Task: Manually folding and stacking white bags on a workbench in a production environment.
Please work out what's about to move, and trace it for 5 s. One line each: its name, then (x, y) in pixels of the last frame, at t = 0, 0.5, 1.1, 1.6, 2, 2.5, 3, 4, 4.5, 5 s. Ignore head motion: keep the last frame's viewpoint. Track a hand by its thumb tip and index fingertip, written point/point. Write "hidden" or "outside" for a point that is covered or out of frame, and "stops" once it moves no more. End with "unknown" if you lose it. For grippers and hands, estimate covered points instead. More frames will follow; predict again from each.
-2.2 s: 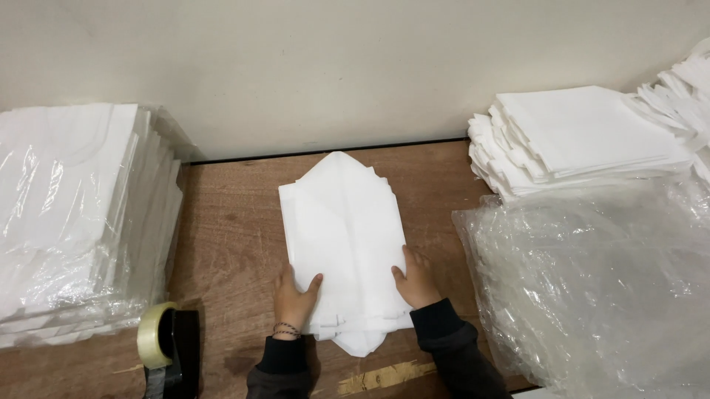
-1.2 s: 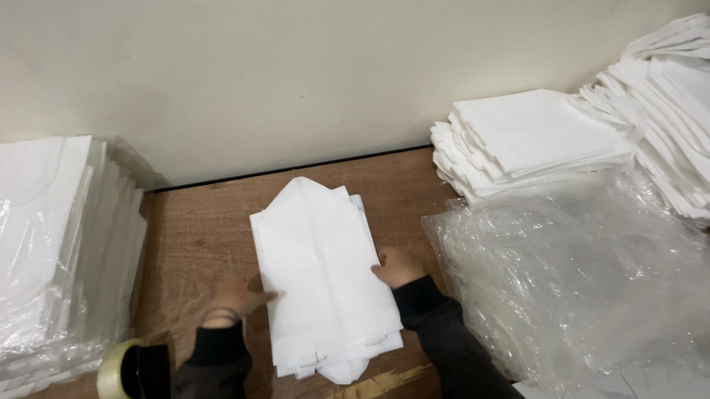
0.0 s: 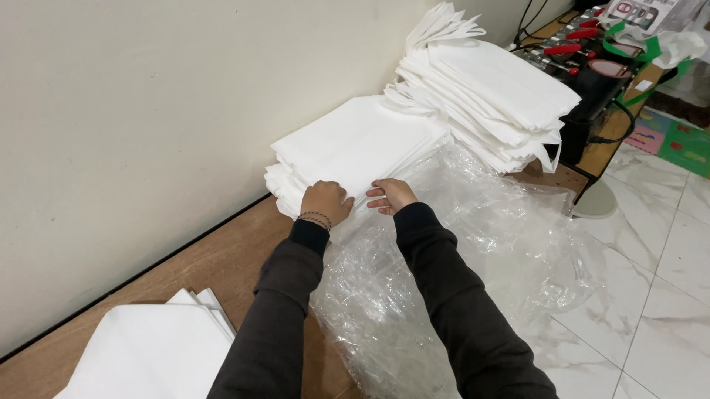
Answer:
white fabric bag: (357, 142) (356, 144) (342, 149) (330, 154) (220, 200) outside outside outside outside outside
left hand: (351, 200)/(344, 197) (352, 197)/(346, 202) (361, 196)/(355, 193) (274, 173)/(262, 170) (127, 230)/(145, 213) outside outside outside outside outside
right hand: (378, 183)/(374, 185) (374, 185)/(373, 188) (369, 168)/(368, 174) (371, 173)/(371, 155) (285, 187)/(275, 157) outside/(167, 365) outside/(243, 379) outside/(238, 380) outside/(242, 382) outside/(245, 382)

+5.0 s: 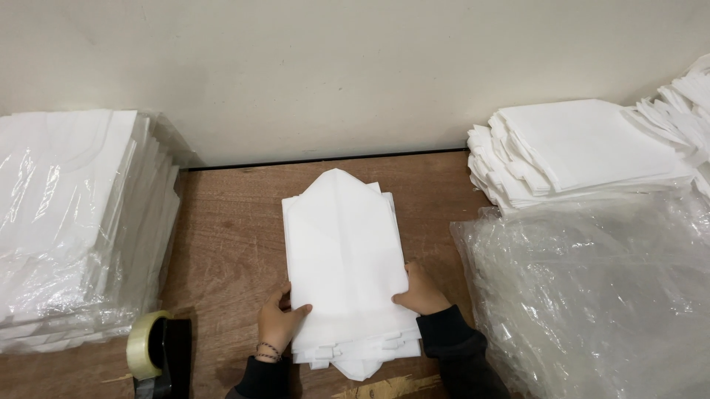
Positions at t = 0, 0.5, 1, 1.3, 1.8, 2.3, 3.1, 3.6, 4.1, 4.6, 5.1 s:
white fabric bag: (345, 259) (363, 255) (363, 255) (363, 255) (363, 255) (363, 255) (363, 255) (363, 255) (363, 255) hidden hidden
white fabric bag: (586, 144) (586, 144) (586, 144) (586, 144) (586, 144) (590, 143) (557, 156) (430, 149) (348, 213) (345, 253) (344, 254)
left hand: (310, 305)/(289, 285) (308, 299)/(287, 285) (352, 163)/(343, 160) (465, 142)/(459, 138) (572, 187)/(564, 177) (592, 191)/(579, 191) (508, 144)/(492, 151) (389, 150)/(377, 149) (295, 255)/(289, 249) (307, 317)/(283, 283) (306, 311)/(280, 284)
right hand: (392, 297)/(399, 270) (395, 292)/(409, 268) (470, 190)/(473, 191) (567, 176)/(566, 179) (600, 186)/(592, 192) (618, 163)/(593, 186) (601, 191)/(602, 177) (486, 158)/(479, 143) (399, 229)/(402, 204) (392, 276)/(406, 251) (397, 277)/(406, 255)

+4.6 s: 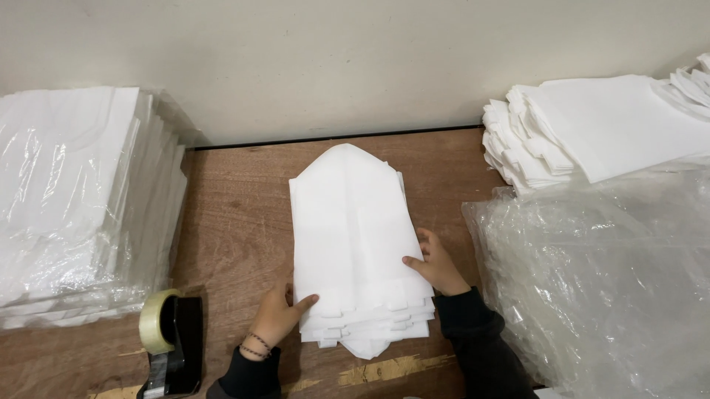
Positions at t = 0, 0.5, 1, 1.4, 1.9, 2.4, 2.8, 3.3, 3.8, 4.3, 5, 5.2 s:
white fabric bag: (355, 233) (354, 236) (356, 235) (356, 236) (355, 239) (325, 202) stops
white fabric bag: (612, 126) (612, 126) (612, 126) (612, 126) (612, 126) (612, 126) (612, 126) (612, 126) (612, 126) (618, 122) (559, 109) (488, 111)
left hand: (316, 296)/(293, 263) (316, 291)/(289, 264) (321, 257)/(298, 248) (320, 263)/(297, 253) (319, 268)/(295, 252) (315, 255)/(297, 243) (399, 141)/(388, 123) (601, 167)/(596, 154) (596, 170)/(586, 166) (619, 148)/(605, 146) (482, 88)/(460, 86) (422, 82)/(415, 103)
right hand: (403, 257)/(417, 231) (407, 258)/(418, 236) (412, 248)/(412, 238) (412, 254)/(415, 243) (411, 254)/(410, 244) (417, 245)/(424, 231) (529, 156)/(529, 152) (637, 173)/(629, 176) (635, 163)/(621, 172) (686, 126)/(658, 161) (603, 104)/(642, 65) (556, 102)/(579, 55)

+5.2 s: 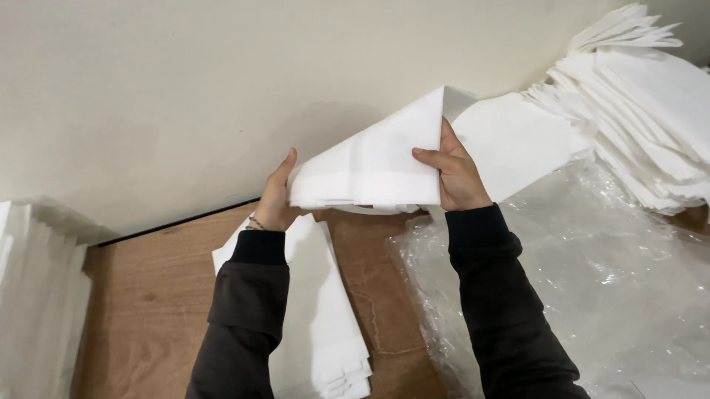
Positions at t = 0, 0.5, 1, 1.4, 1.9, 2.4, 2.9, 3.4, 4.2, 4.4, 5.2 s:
white fabric bag: (375, 161) (277, 225) (280, 301) (285, 300) (287, 300) (288, 299) (287, 301) (265, 256) stops
white fabric bag: (516, 142) (516, 142) (516, 142) (516, 142) (516, 142) (516, 142) (516, 142) (516, 142) (559, 151) (545, 146) (470, 192)
left hand: (298, 152)/(305, 166) (208, 307)/(174, 276) (231, 366)/(204, 347) (243, 371)/(212, 349) (251, 367)/(222, 345) (254, 368)/(223, 346) (241, 363)/(230, 346) (280, 206)/(269, 206) (458, 167)/(435, 173) (447, 154)/(427, 165) (367, 163)/(379, 180)
right hand: (415, 151)/(425, 108) (336, 287)/(339, 234) (330, 326)/(338, 289) (331, 330)/(343, 297) (337, 326)/(347, 292) (335, 329)/(347, 295) (332, 330)/(343, 292) (417, 208)/(428, 204) (512, 192)/(511, 200) (508, 183)/(515, 189) (493, 195)/(495, 169)

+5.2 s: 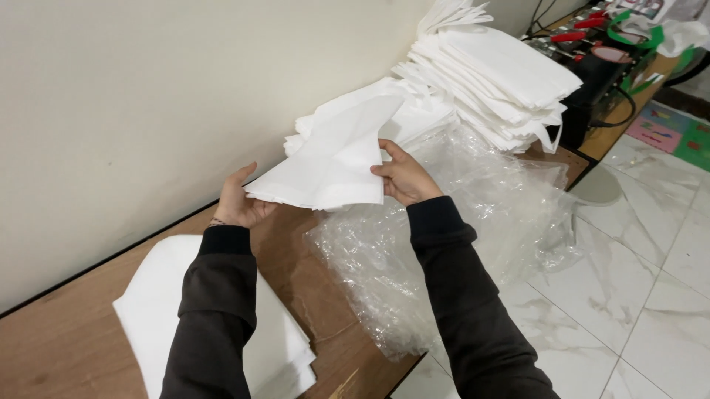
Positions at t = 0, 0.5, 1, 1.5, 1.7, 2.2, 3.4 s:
white fabric bag: (331, 164) (185, 194) (203, 327) (209, 326) (209, 330) stops
left hand: (255, 164)/(274, 179) (129, 311)/(120, 288) outside outside/(167, 396) outside stops
right hand: (375, 167)/(372, 144) (270, 228)/(263, 197) (273, 312)/(271, 283) (268, 321)/(274, 312) stops

